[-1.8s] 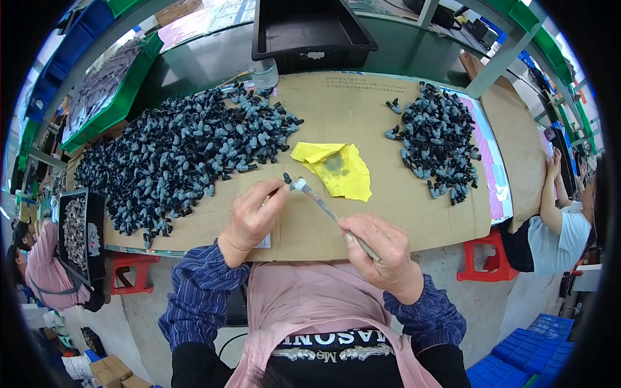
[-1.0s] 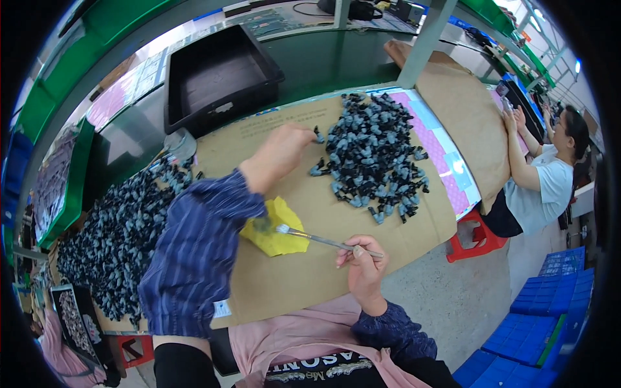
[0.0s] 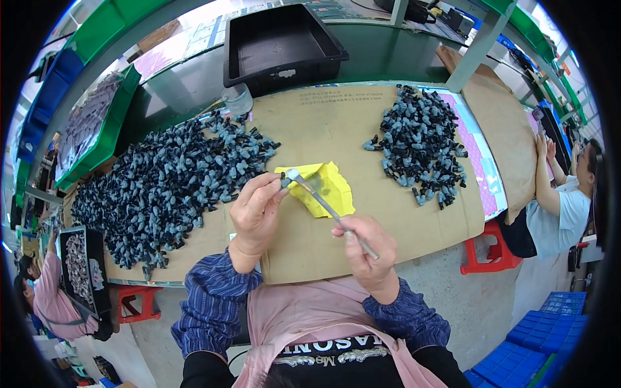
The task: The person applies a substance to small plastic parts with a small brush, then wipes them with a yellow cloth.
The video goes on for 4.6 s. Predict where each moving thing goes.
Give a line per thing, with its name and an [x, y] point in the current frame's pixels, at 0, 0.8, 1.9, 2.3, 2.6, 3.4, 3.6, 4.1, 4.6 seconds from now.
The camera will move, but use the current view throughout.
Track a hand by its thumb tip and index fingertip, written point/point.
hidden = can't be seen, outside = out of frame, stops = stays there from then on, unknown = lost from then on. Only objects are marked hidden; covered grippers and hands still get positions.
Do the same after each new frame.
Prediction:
small white-tipped brush: [332, 213] [316, 234] [356, 223] [359, 222] [365, 223] [320, 237] [321, 234] [332, 226] [357, 227]
grey and black plastic part: [285, 180] [277, 190] hidden hidden hidden hidden hidden hidden hidden
grey and black plastic part: [372, 145] [372, 145] [372, 145] [366, 144] [315, 163] [277, 184] [286, 192] [276, 203] hidden
left hand: [285, 188]/[279, 182] [270, 193]/[266, 196] [318, 147]/[323, 137] [360, 147]/[357, 137] [304, 165]/[308, 156] [271, 184]/[269, 190] [277, 190]/[275, 197] [269, 207]/[265, 204] [232, 165]/[234, 150]
right hand: [350, 230]/[345, 216] [330, 247]/[324, 236] [373, 235]/[367, 227] [377, 231]/[370, 224] [385, 235]/[379, 228] [334, 250]/[328, 241] [332, 246]/[326, 236] [344, 243]/[342, 230] [367, 240]/[366, 231]

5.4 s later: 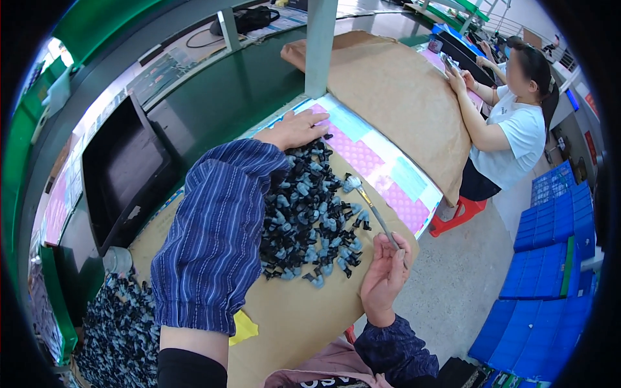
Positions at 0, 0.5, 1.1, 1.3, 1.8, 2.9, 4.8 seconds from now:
small white-tipped brush: [378, 217] [388, 215] [385, 182] [370, 173] [312, 186] [303, 180] [242, 366]
smaller pile of grey and black plastic parts: [306, 211] [304, 218] [288, 233] [287, 234] [269, 242] [257, 249] [257, 249]
grey and black plastic part: hidden hidden hidden hidden hidden [196, 235] [207, 343]
left hand: [324, 129]/[322, 121] [310, 173]/[306, 169] [263, 163]/[265, 153] [259, 169]/[262, 161] [222, 219]/[231, 197] [186, 237]/[189, 230] [207, 351]/[202, 350]
right hand: [404, 251]/[396, 235] [410, 250]/[402, 232] [409, 212]/[400, 195] [399, 193]/[386, 181] [342, 198]/[329, 187] [341, 199]/[327, 186] [263, 370]/[250, 368]

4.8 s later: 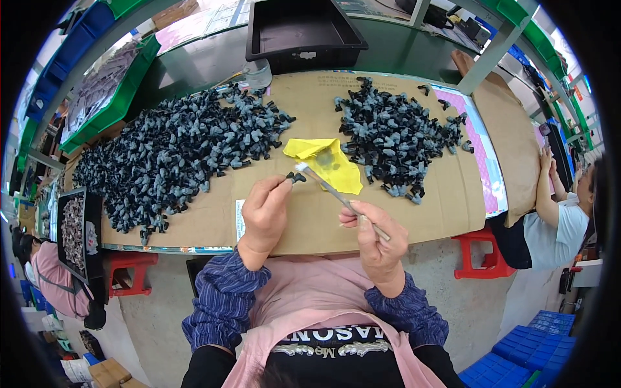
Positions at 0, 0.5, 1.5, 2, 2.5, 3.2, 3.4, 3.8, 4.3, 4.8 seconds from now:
small white-tipped brush: [343, 200] [324, 211] [377, 199] [341, 192] [329, 199] [332, 204] [331, 199] [354, 189] [374, 201] [388, 192]
grey and black plastic part: [296, 178] [279, 173] hidden hidden hidden hidden hidden hidden hidden hidden
grey and black plastic part: hidden hidden [324, 127] [300, 163] [294, 166] [285, 169] [285, 171] hidden hidden hidden
grey and black plastic part: [365, 81] [365, 81] [365, 81] [365, 81] [365, 81] [365, 81] [365, 81] [365, 81] [351, 87] [335, 94]
left hand: [283, 189]/[286, 180] [264, 185]/[271, 176] [315, 131]/[323, 120] [293, 172]/[297, 161] [289, 173]/[286, 168] [274, 172]/[278, 175] [276, 175]/[277, 178] [237, 139]/[236, 120] [366, 83]/[367, 79] [327, 99]/[329, 93]
right hand: [357, 217]/[353, 203] [343, 227]/[333, 215] [402, 222]/[393, 207] [356, 212]/[352, 195] [345, 215]/[337, 200] [343, 223]/[341, 206] [343, 218]/[340, 200] [372, 207]/[365, 193] [392, 217]/[385, 206] [407, 211]/[400, 197]

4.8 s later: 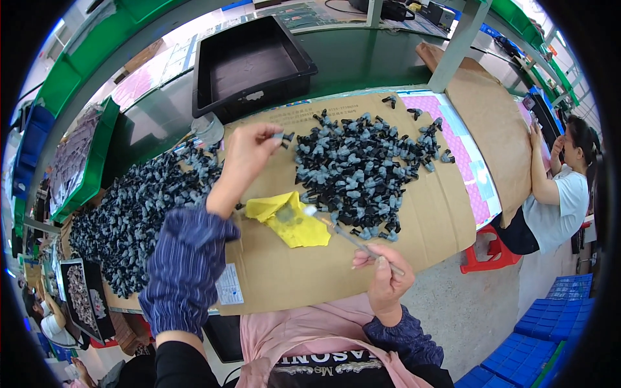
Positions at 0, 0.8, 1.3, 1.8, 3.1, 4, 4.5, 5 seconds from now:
small white-tipped brush: [354, 241] [293, 257] [310, 258] [292, 261] [358, 250] [305, 254] [307, 260] [300, 258]
grey and black plastic part: [283, 138] [248, 205] [251, 217] [255, 230] hidden hidden hidden hidden
grey and black plastic part: hidden hidden hidden hidden hidden [264, 215] [262, 217] [265, 231]
left hand: [278, 143]/[280, 135] [248, 211]/[247, 207] [250, 223]/[248, 218] [250, 246]/[252, 240] [296, 180]/[301, 171] [262, 223]/[261, 215] [258, 227]/[258, 222] [263, 248]/[267, 239]
right hand: [378, 258]/[369, 243] [314, 278]/[304, 264] [331, 278]/[321, 261] [310, 277]/[300, 264] [378, 267]/[370, 255] [323, 272]/[316, 259] [328, 276]/[319, 263] [316, 274]/[308, 261]

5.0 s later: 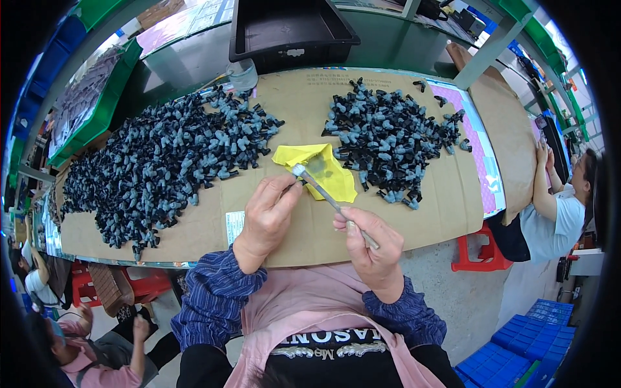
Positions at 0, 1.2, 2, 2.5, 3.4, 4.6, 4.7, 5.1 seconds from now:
small white-tipped brush: [336, 206] [386, 203] [347, 197] [345, 201] [402, 188] [332, 210] stops
grey and black plastic part: hidden [322, 123] [307, 148] [304, 155] hidden hidden hidden hidden
left hand: [290, 196]/[298, 186] [317, 127]/[319, 118] [303, 159]/[297, 153] [295, 158]/[292, 166] [323, 136]/[328, 130] [281, 172]/[273, 166] [279, 171]/[273, 169] [281, 171]/[278, 175]
right hand: [349, 224]/[345, 208] [404, 225]/[398, 210] [357, 214]/[353, 199] [352, 219]/[352, 203] [417, 213]/[415, 195] [348, 228]/[340, 213] [345, 228]/[337, 215] [342, 224]/[341, 209]

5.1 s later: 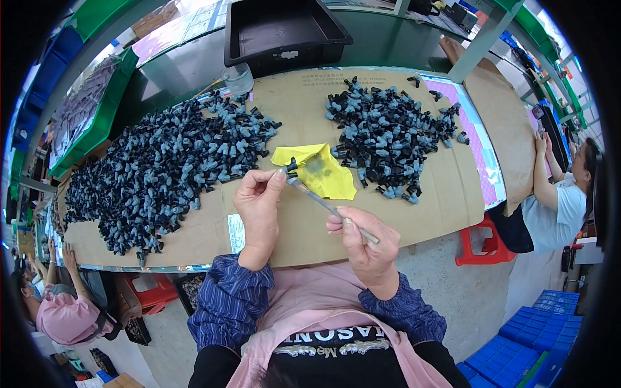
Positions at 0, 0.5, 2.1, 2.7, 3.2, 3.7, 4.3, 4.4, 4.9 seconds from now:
small white-tipped brush: [333, 210] [346, 197] [380, 195] [353, 186] [337, 198] [337, 207] [353, 197] [338, 204] [339, 201]
grey and black plastic part: hidden hidden [291, 131] [303, 162] [297, 158] [291, 163] [292, 179] [290, 177] [280, 179]
left hand: [280, 172]/[278, 176] [281, 188]/[279, 182] [291, 132]/[290, 122] [296, 172]/[296, 162] [290, 170]/[288, 163] [283, 172]/[281, 167] [278, 192]/[284, 183] [276, 193]/[281, 183] [270, 192]/[272, 184]
right hand: [343, 222]/[340, 207] [359, 212]/[355, 197] [397, 212]/[393, 199] [367, 203]/[363, 187] [352, 214]/[345, 201] [350, 220]/[343, 208] [369, 215]/[364, 199] [358, 220]/[350, 206] [357, 214]/[347, 202]

